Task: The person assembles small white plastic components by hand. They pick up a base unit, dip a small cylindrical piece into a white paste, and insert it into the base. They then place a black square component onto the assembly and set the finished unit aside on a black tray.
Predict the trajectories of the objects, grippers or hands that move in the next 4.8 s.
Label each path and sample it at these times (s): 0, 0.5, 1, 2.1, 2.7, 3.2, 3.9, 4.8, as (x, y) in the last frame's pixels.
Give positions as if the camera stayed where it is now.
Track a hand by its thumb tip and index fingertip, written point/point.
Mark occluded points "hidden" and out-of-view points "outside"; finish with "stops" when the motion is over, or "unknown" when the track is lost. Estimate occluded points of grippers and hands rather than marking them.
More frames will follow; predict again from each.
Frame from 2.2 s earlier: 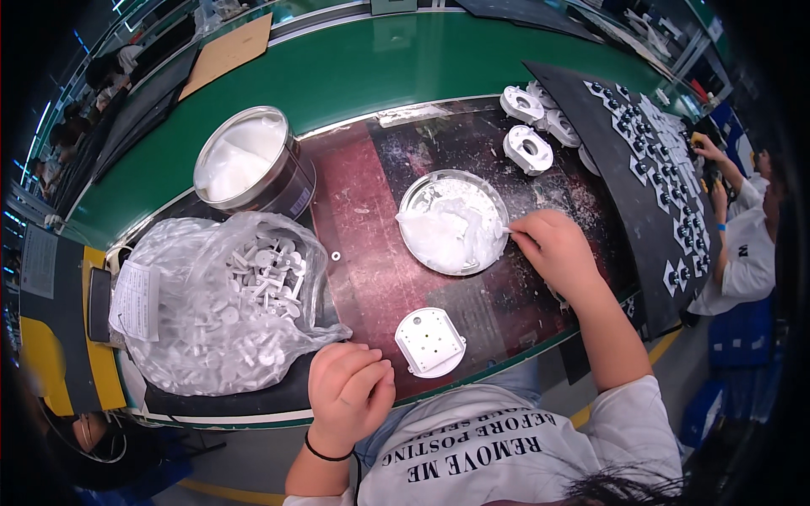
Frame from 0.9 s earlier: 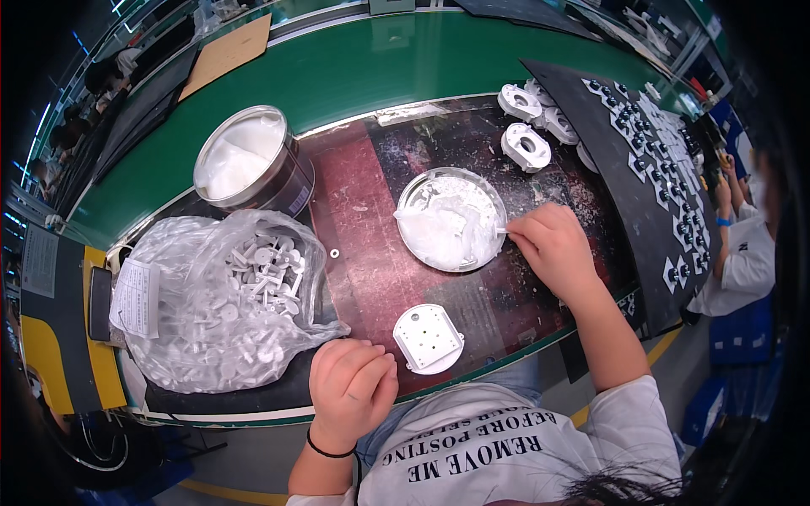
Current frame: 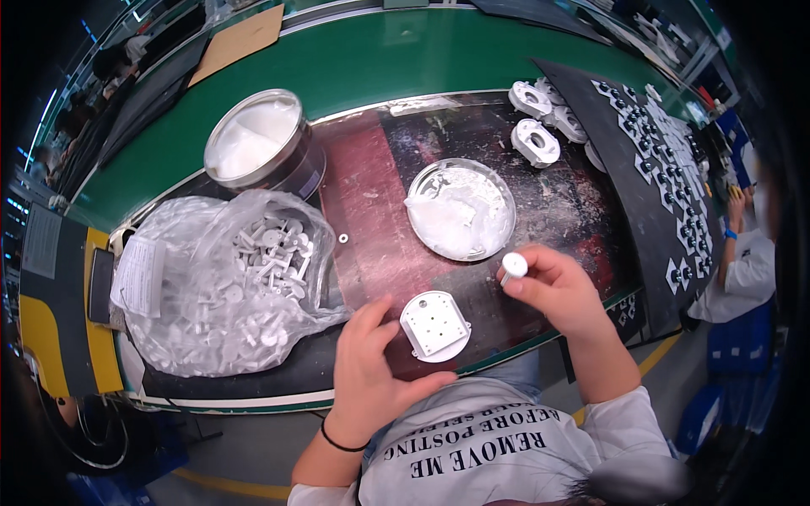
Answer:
white plastic base with square plate: (435, 326) (440, 329) (442, 329) (438, 327) (389, 88) (342, 88) (295, 99) (295, 99)
white plastic pin with disc head: (514, 266) (433, 298) (426, 302) (423, 306) (395, 53) (358, 56) (347, 53) hidden
white plastic base with round hole: (535, 143) (535, 143) (535, 143) (535, 143) (535, 143) (535, 143) (564, 142) (418, 327)
left hand: (443, 372)/(396, 321) (454, 358)/(409, 302) (457, 359)/(412, 302) (453, 361)/(386, 290) (418, 102)/(365, 48) (376, 85)/(326, 55) (568, 169)/(555, 124) (436, 352)/(413, 328)
right hand: (506, 285)/(495, 266) (444, 305)/(431, 288) (448, 304)/(431, 288) (512, 287)/(486, 283) (543, 305)/(530, 298) (536, 313)/(527, 307) (541, 309)/(531, 302) (545, 310)/(536, 306)

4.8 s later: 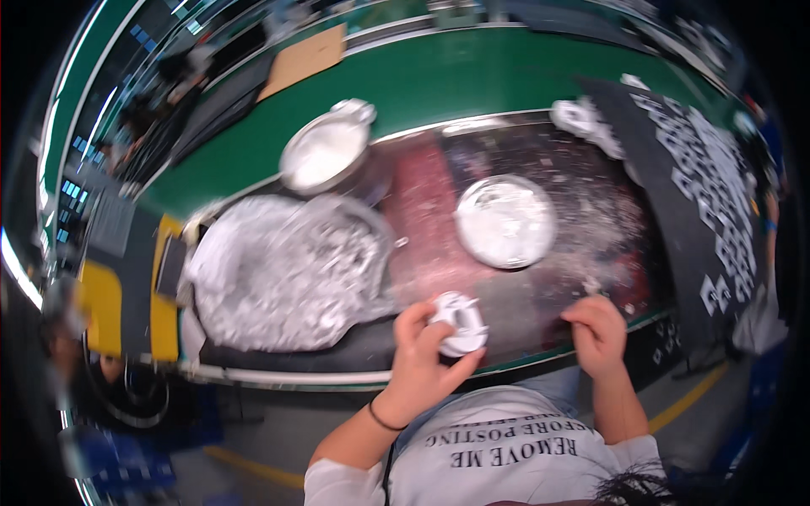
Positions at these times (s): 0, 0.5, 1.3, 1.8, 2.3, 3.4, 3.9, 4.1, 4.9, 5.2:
white plastic base with round hole: (459, 324) (469, 324) (457, 328) (466, 327) (481, 325) (477, 328) stops
square plate with black knob: hidden hidden (705, 294) (702, 266) (512, 375) (505, 306) (477, 329) stops
left hand: (474, 350)/(454, 324) (468, 359)/(451, 330) (456, 357)/(440, 300) (468, 358)/(449, 300) (489, 378)/(503, 327) (489, 360)/(440, 293) (485, 364)/(453, 288) stops
right hand: (580, 321)/(569, 316) (659, 345)/(655, 344) (697, 312)/(708, 289) (696, 283)/(705, 258) (501, 395)/(511, 344) (517, 328)/(500, 285) (499, 351)/(478, 325) stops

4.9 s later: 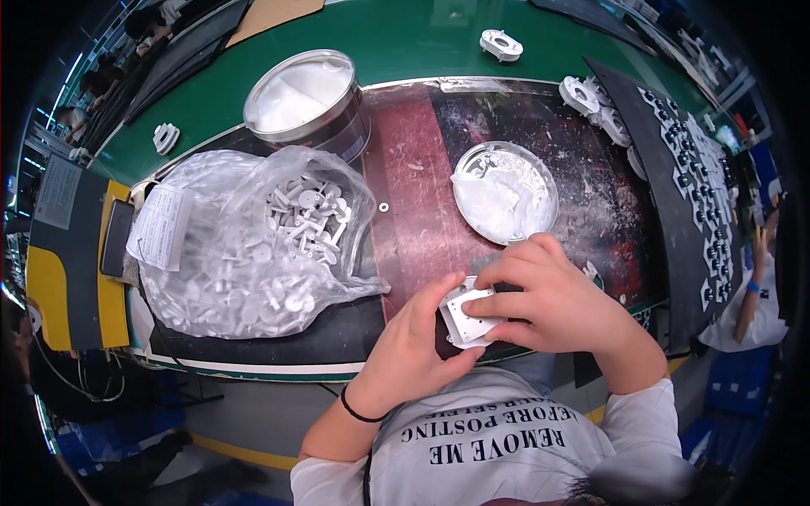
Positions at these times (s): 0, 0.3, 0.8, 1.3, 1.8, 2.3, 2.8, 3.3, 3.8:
white plastic pin with disc head: hidden hidden hidden hidden hidden (458, 203) (606, 180) (584, 211) (551, 211)
white plastic base with round hole: (501, 46) (501, 46) (501, 46) (501, 46) (501, 46) (501, 46) (501, 46) (376, 43) (404, 128)
left hand: (473, 351)/(451, 271) (473, 351)/(450, 268) (466, 355)/(448, 279) (400, 311)/(386, 257) (336, 213)/(334, 197) (449, 237)/(461, 211) (432, 49)/(435, 34) (386, 64)/(386, 61) (397, 172)/(411, 152)
right hand: (496, 338)/(477, 313) (494, 340)/(478, 309) (494, 341)/(484, 328) (530, 332)/(532, 311) (560, 318)/(561, 305) (513, 249)/(476, 247) (594, 195)/(584, 178) (574, 226)/(574, 207) (558, 219)/(559, 209)

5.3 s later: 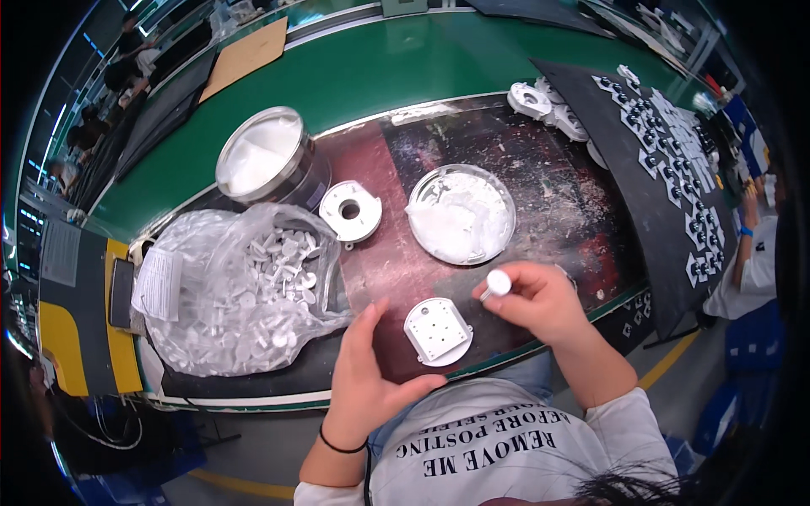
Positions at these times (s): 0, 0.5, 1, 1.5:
white plastic pin with disc head: (497, 283) (440, 306) (442, 306) (448, 299)
left hand: (437, 376)/(380, 305) (455, 370)/(399, 297) stops
right hand: (485, 299)/(475, 285) (439, 319)/(432, 304) (442, 316)/(434, 301) (442, 313)/(437, 299)

